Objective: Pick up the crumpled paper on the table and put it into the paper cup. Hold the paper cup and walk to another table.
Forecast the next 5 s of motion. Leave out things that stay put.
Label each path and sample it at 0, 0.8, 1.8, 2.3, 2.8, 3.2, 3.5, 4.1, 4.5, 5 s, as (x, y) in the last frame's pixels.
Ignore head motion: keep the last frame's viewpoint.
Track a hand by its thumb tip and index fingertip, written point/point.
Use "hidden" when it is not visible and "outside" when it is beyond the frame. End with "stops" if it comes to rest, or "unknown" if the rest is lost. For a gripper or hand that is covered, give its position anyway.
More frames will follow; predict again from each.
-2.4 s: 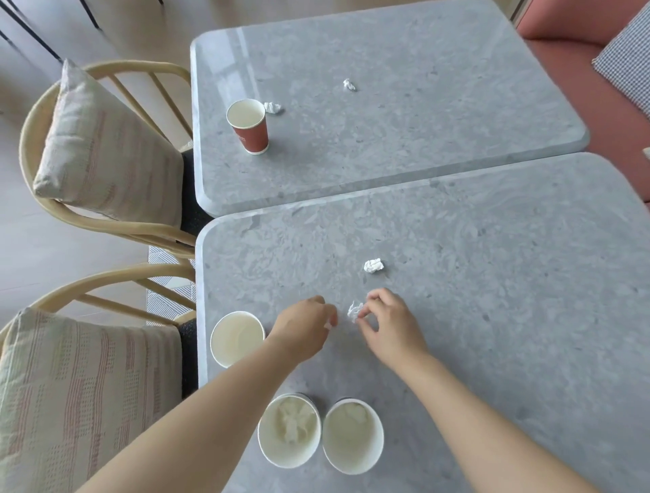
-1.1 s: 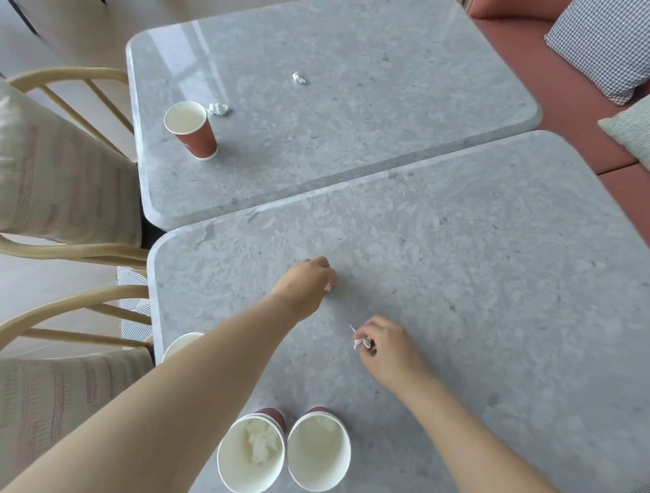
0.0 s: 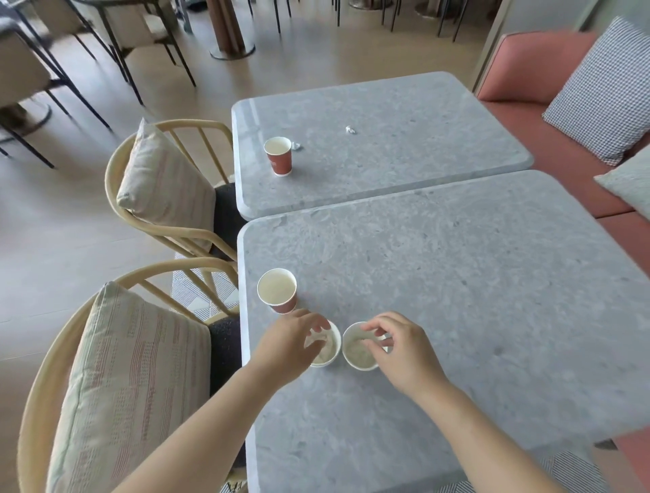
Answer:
stack of red paper cups: (322, 344) (318, 340) (268, 275) (288, 291) (291, 309) (254, 356) (156, 423) outside outside outside
stack of red paper cups: (363, 347) (361, 344) (346, 309) (349, 309) (346, 324) (303, 341) (208, 402) outside outside outside
red paper cup: (278, 291) (278, 291) (278, 291) (290, 311) (302, 332) (272, 377) (188, 439) outside outside outside
left hand: (323, 339)/(329, 328) (314, 357)/(327, 351) (264, 289)/(275, 275) (297, 304)/(302, 299) (288, 322)/(298, 313) (247, 373)/(260, 360) (143, 445)/(164, 415) outside outside outside
right hand: (367, 342)/(361, 334) (361, 365)/(353, 358) (355, 325)/(347, 321) (358, 324)/(350, 322) (352, 333)/(347, 331) (313, 359)/(304, 353) (212, 422)/(200, 416) outside outside outside

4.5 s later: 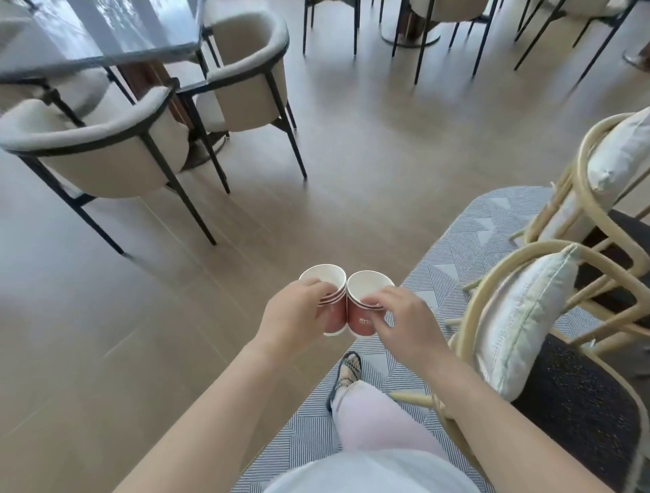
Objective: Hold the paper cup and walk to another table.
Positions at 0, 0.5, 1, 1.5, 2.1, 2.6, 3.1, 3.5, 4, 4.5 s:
stack of red paper cups: (326, 294) (367, 162) (462, 107) (521, 41) (614, 10) outside outside outside outside outside
stack of red paper cups: (368, 302) (401, 169) (489, 119) (540, 55) (632, 18) outside outside outside outside outside
red paper cup: (334, 322) (377, 154) (471, 84) (530, 11) outside outside outside outside outside outside
left hand: (324, 304)/(334, 297) (361, 168)/(374, 165) (463, 107)/(468, 110) (516, 43)/(530, 40) (608, 10)/(623, 10) outside outside outside outside outside
right hand: (371, 314)/(364, 307) (402, 179)/(398, 173) (490, 125)/(489, 121) (542, 59)/(544, 53) (634, 22)/(637, 16) outside outside outside outside outside

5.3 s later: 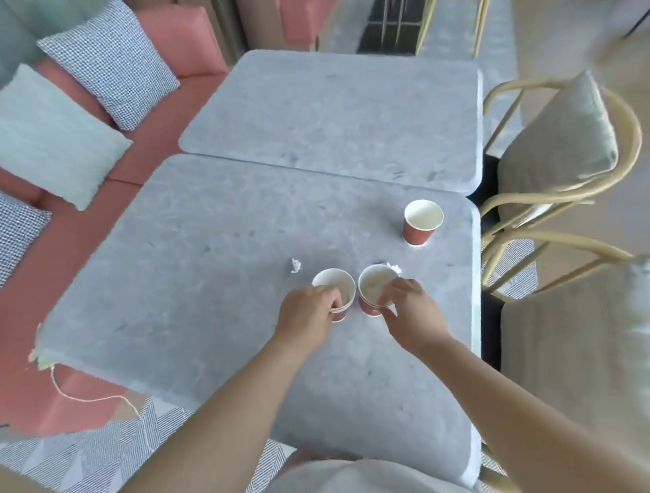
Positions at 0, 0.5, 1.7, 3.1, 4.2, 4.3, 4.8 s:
stack of red paper cups: (334, 291) (335, 289) (335, 289) (343, 278) (376, 229) (375, 232) (370, 244)
stack of red paper cups: (377, 289) (378, 290) (378, 290) (386, 285) (427, 209) (424, 218) (415, 244)
red paper cup: (338, 315) hidden hidden hidden (383, 248) (382, 252) (375, 266)
red paper cup: (420, 223) (420, 223) (420, 223) (420, 223) (420, 223) (420, 223) (405, 267)
small crumpled white paper: (296, 265) hidden (317, 258) hidden hidden hidden hidden
left hand: (326, 308)/(335, 306) (341, 269)/(334, 264) (316, 261)/(321, 258) (349, 292)/(352, 286) (376, 240)/(380, 232) (377, 243)/(379, 235) (373, 251)/(374, 244)
right hand: (386, 306)/(384, 299) (375, 277)/(373, 268) (387, 274)/(380, 267) (388, 299)/(385, 295) (435, 223)/(428, 219) (428, 230)/(423, 228) (422, 252)/(416, 245)

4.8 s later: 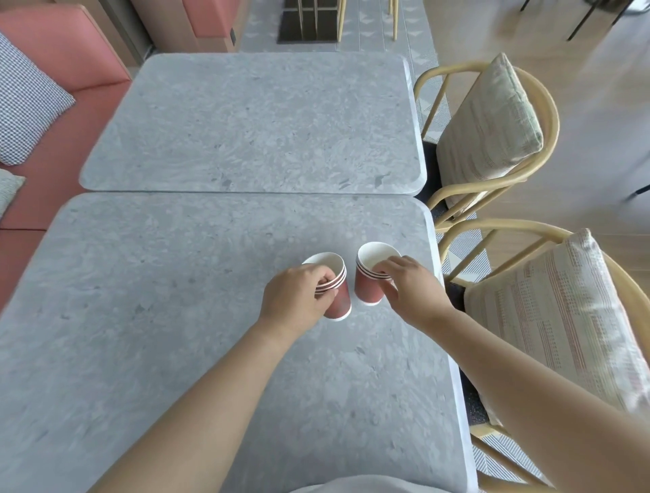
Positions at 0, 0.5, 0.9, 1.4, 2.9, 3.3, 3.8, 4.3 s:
stack of red paper cups: (328, 281) (372, 316) (534, 401) outside hidden hidden hidden hidden
stack of red paper cups: (376, 268) (429, 328) (648, 466) outside hidden hidden hidden hidden
red paper cup: (338, 306) (381, 359) (560, 477) outside hidden hidden hidden hidden
red paper cup: (370, 292) (423, 363) outside outside hidden hidden hidden hidden
left hand: (333, 289)/(332, 281) (378, 333)/(382, 323) (572, 443)/(576, 430) outside unknown
right hand: (385, 278)/(377, 270) (439, 334)/(432, 320) (643, 477)/(629, 455) outside unknown

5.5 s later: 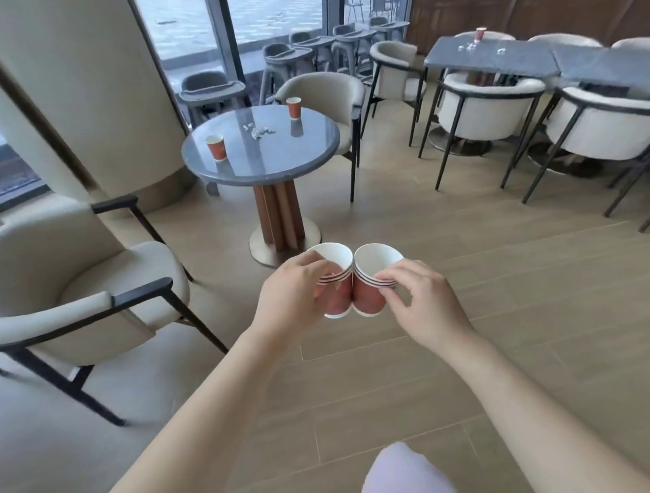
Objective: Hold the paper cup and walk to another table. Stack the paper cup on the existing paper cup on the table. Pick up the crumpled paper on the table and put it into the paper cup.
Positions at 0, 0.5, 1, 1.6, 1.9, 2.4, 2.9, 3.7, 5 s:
stack of red paper cups: (334, 275) (379, 145) (356, 113) (297, 107) (281, 114) (274, 125) stops
stack of red paper cups: (375, 274) (408, 149) (380, 117) (315, 108) (298, 113) (287, 122) stops
red paper cup: (338, 303) (382, 156) (360, 118) (301, 105) (288, 109) (282, 119) hidden hidden hidden
red paper cup: (369, 301) (402, 161) (375, 122) (312, 106) (297, 109) (291, 116) (290, 116) hidden hidden
left hand: (333, 281)/(339, 275) (380, 146)/(386, 142) (355, 118)/(360, 114) (297, 108)/(299, 106) (285, 112)/(284, 112) (278, 122)/(278, 121) (281, 124)/(277, 124) (266, 110)/(265, 111) (255, 117)/(255, 118)
right hand: (384, 287)/(377, 279) (415, 154)/(409, 147) (385, 118)/(381, 115) (318, 109)/(316, 106) (300, 112)/(300, 109) (293, 117)/(292, 117) (290, 116)/(287, 117) (277, 106)/(276, 106) (268, 117)/(264, 116)

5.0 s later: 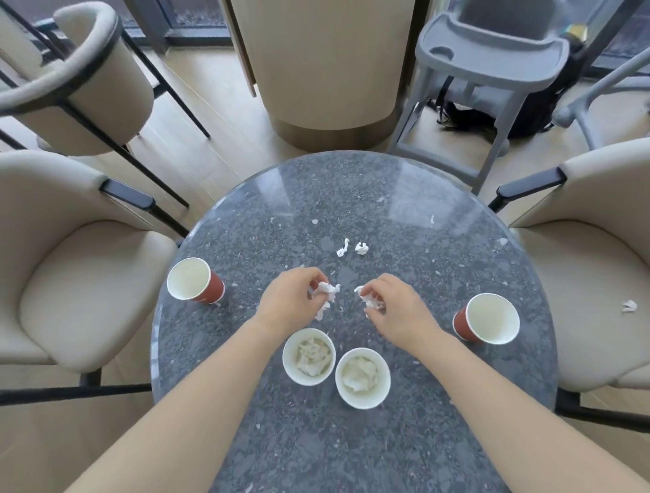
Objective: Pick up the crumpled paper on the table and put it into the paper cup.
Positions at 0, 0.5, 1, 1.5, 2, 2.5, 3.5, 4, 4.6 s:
stack of red paper cups: (309, 356) (309, 356) (309, 356) (309, 356) (309, 356) (309, 356) (293, 364) (211, 323) (149, 264)
stack of red paper cups: (363, 378) (363, 378) (363, 378) (363, 378) (363, 378) (363, 378) (358, 373) (275, 347) (226, 322)
red paper cup: hidden hidden hidden hidden (318, 345) (315, 355) (307, 376) (240, 340) (185, 284)
red paper cup: hidden hidden hidden hidden (358, 361) (356, 370) (352, 388) (277, 362) (233, 338)
crumpled white paper wad: (326, 295) (315, 341) (312, 354) (312, 354) (312, 354) (312, 354) (294, 349) (208, 306) (149, 254)
twisted crumpled white paper: (370, 298) (365, 356) (363, 375) (363, 375) (363, 375) (363, 375) (356, 366) (278, 334) (234, 311)
small twisted paper scrap: (343, 247) (343, 247) (343, 247) (343, 247) (335, 269) (323, 301) hidden hidden hidden
small white paper ball: (362, 248) (362, 248) (362, 248) (362, 248) (363, 266) (368, 326) hidden hidden hidden
left hand: (325, 290)/(326, 290) (315, 352)/(315, 340) (300, 332)/(303, 323) (328, 265)/(334, 255) (344, 259)/(350, 255) (327, 306)/(340, 301) (288, 383)/(293, 370) (199, 343)/(208, 329) (130, 289)/(136, 279)
right hand: (367, 307)/(361, 294) (365, 380)/(354, 360) (350, 349)/(345, 329) (363, 265)/(362, 256) (361, 267)/(358, 265) (364, 332)/(354, 322) (360, 400)/(350, 393) (272, 367)/(265, 356) (213, 343)/(212, 331)

